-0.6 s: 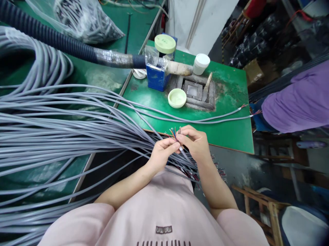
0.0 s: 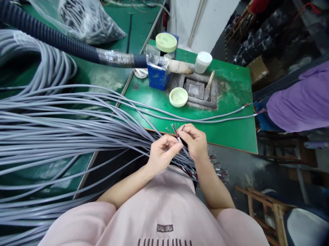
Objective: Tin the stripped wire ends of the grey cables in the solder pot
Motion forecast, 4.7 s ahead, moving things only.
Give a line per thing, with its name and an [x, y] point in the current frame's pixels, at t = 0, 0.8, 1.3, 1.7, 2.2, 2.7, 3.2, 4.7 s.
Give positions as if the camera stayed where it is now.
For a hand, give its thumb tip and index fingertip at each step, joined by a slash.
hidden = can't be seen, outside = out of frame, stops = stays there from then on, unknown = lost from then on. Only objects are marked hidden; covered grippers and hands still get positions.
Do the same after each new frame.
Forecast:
grey cable with stripped wire ends: [184, 149] [182, 149] [187, 151] [188, 149] [197, 139] [208, 134] [207, 134] [231, 149]
left hand: [183, 143]/[177, 146] [177, 137]/[175, 136] [176, 137]/[173, 139] [179, 131]/[175, 132] [174, 123]/[172, 121] [161, 116]/[162, 115] [161, 117]/[162, 117] [164, 117]/[164, 116]
right hand: [179, 132]/[181, 137] [176, 129]/[177, 134] [175, 135]/[175, 136] [179, 128]/[181, 131] [184, 115]/[189, 115] [182, 96]/[180, 95] [182, 95]/[178, 95] [249, 118]/[246, 118]

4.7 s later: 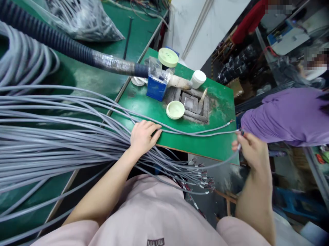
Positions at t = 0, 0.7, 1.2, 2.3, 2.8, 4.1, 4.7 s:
grey cable with stripped wire ends: [208, 135] [202, 153] [180, 169] [183, 193] [182, 189] [180, 165] [184, 193]
left hand: [161, 130]/[161, 128] [183, 156]/[182, 153] [188, 162]/[184, 162] [185, 150]/[182, 152] [181, 151]/[180, 150] [179, 145]/[177, 144] [188, 164]/[190, 166]
right hand: [237, 137]/[234, 135] [236, 142]/[225, 137] [178, 180]/[170, 178] [188, 170]/[181, 175] [186, 166]/[179, 170] [179, 168]/[173, 166] [192, 160]/[183, 162]

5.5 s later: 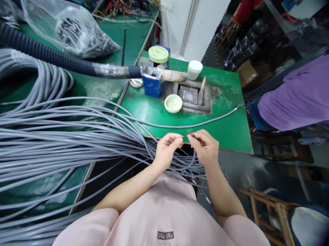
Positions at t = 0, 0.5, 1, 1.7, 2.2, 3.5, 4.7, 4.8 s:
grey cable with stripped wire ends: [194, 160] [200, 134] [200, 134] [208, 129] [209, 126] [209, 125] [193, 147] [189, 151]
right hand: [191, 136]/[189, 138] [178, 99]/[180, 104] [177, 101]/[176, 103] [196, 90]/[196, 91] [196, 89]/[196, 92] [194, 92]/[196, 93] [179, 118]/[181, 124] [172, 123]/[175, 128]

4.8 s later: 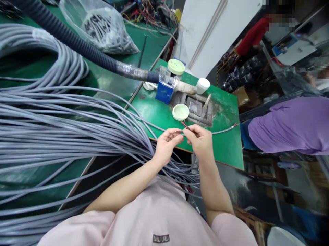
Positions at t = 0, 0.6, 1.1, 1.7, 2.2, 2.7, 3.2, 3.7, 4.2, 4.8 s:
grey cable with stripped wire ends: [196, 159] [192, 151] [189, 149] [185, 168] [180, 165] [182, 166] [182, 163] [183, 169] [229, 141] [220, 130]
left hand: [183, 136]/[181, 132] [178, 129]/[175, 130] [188, 136]/[188, 133] [190, 148]/[193, 149] [184, 145]/[185, 146] [184, 148]/[185, 148] [182, 146]/[183, 145] [179, 140]/[181, 141] [161, 127]/[162, 125] [161, 129]/[162, 128]
right hand: [183, 130]/[184, 136] [196, 135]/[190, 131] [189, 144]/[188, 136] [195, 141]/[190, 140] [190, 139]/[190, 140] [188, 139]/[187, 141] [187, 137]/[186, 139] [180, 156]/[173, 153] [207, 108]/[202, 105] [192, 99]/[189, 102]

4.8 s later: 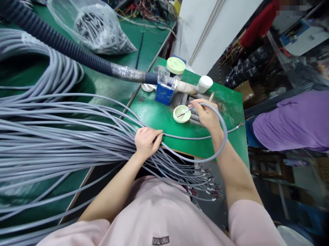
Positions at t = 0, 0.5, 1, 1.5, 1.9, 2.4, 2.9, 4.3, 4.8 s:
grey cable with stripped wire ends: [225, 135] [220, 136] [233, 128] [226, 122] [224, 121] [230, 125] [191, 153] [182, 173] [181, 172]
left hand: [161, 134]/[163, 132] [161, 134]/[163, 133] [161, 134]/[162, 132] [160, 135]/[162, 131] [160, 135]/[162, 131] [160, 134]/[162, 131] [189, 151]/[191, 162] [188, 161]/[190, 165] [188, 160]/[191, 164]
right hand: [194, 102]/[190, 104] [189, 101]/[186, 106] [208, 89]/[203, 94] [211, 86]/[208, 93] [209, 89]/[206, 94] [216, 92]/[210, 96] [194, 168]/[189, 166] [181, 186]/[174, 188] [180, 187]/[173, 187]

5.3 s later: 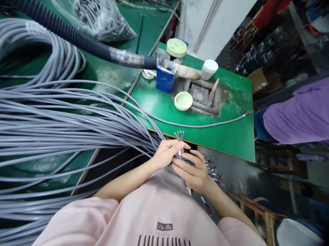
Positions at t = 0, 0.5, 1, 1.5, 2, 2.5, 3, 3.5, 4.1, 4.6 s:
grey cable with stripped wire ends: [180, 155] [180, 155] [179, 155] [179, 155] [209, 183] hidden hidden hidden hidden hidden
grey cable with stripped wire ends: [211, 126] [211, 126] [211, 126] [211, 126] [211, 126] [217, 131] [213, 156] [190, 169] [189, 174] [186, 172]
left hand: [186, 143]/[190, 149] [184, 140]/[189, 149] [185, 143]/[188, 150] [185, 143]/[187, 150] [192, 141]/[190, 143] [196, 133]/[194, 133] [193, 151]/[193, 148] [188, 153]/[186, 155] [186, 138]/[182, 134] [184, 136]/[180, 134]
right hand: [180, 169]/[171, 169] [181, 169]/[171, 167] [180, 169]/[171, 168] [180, 169]/[171, 168] [216, 175]/[206, 171] [206, 158]/[198, 152] [206, 158]/[197, 153] [185, 169]/[175, 169] [181, 157]/[175, 161] [176, 155]/[170, 160]

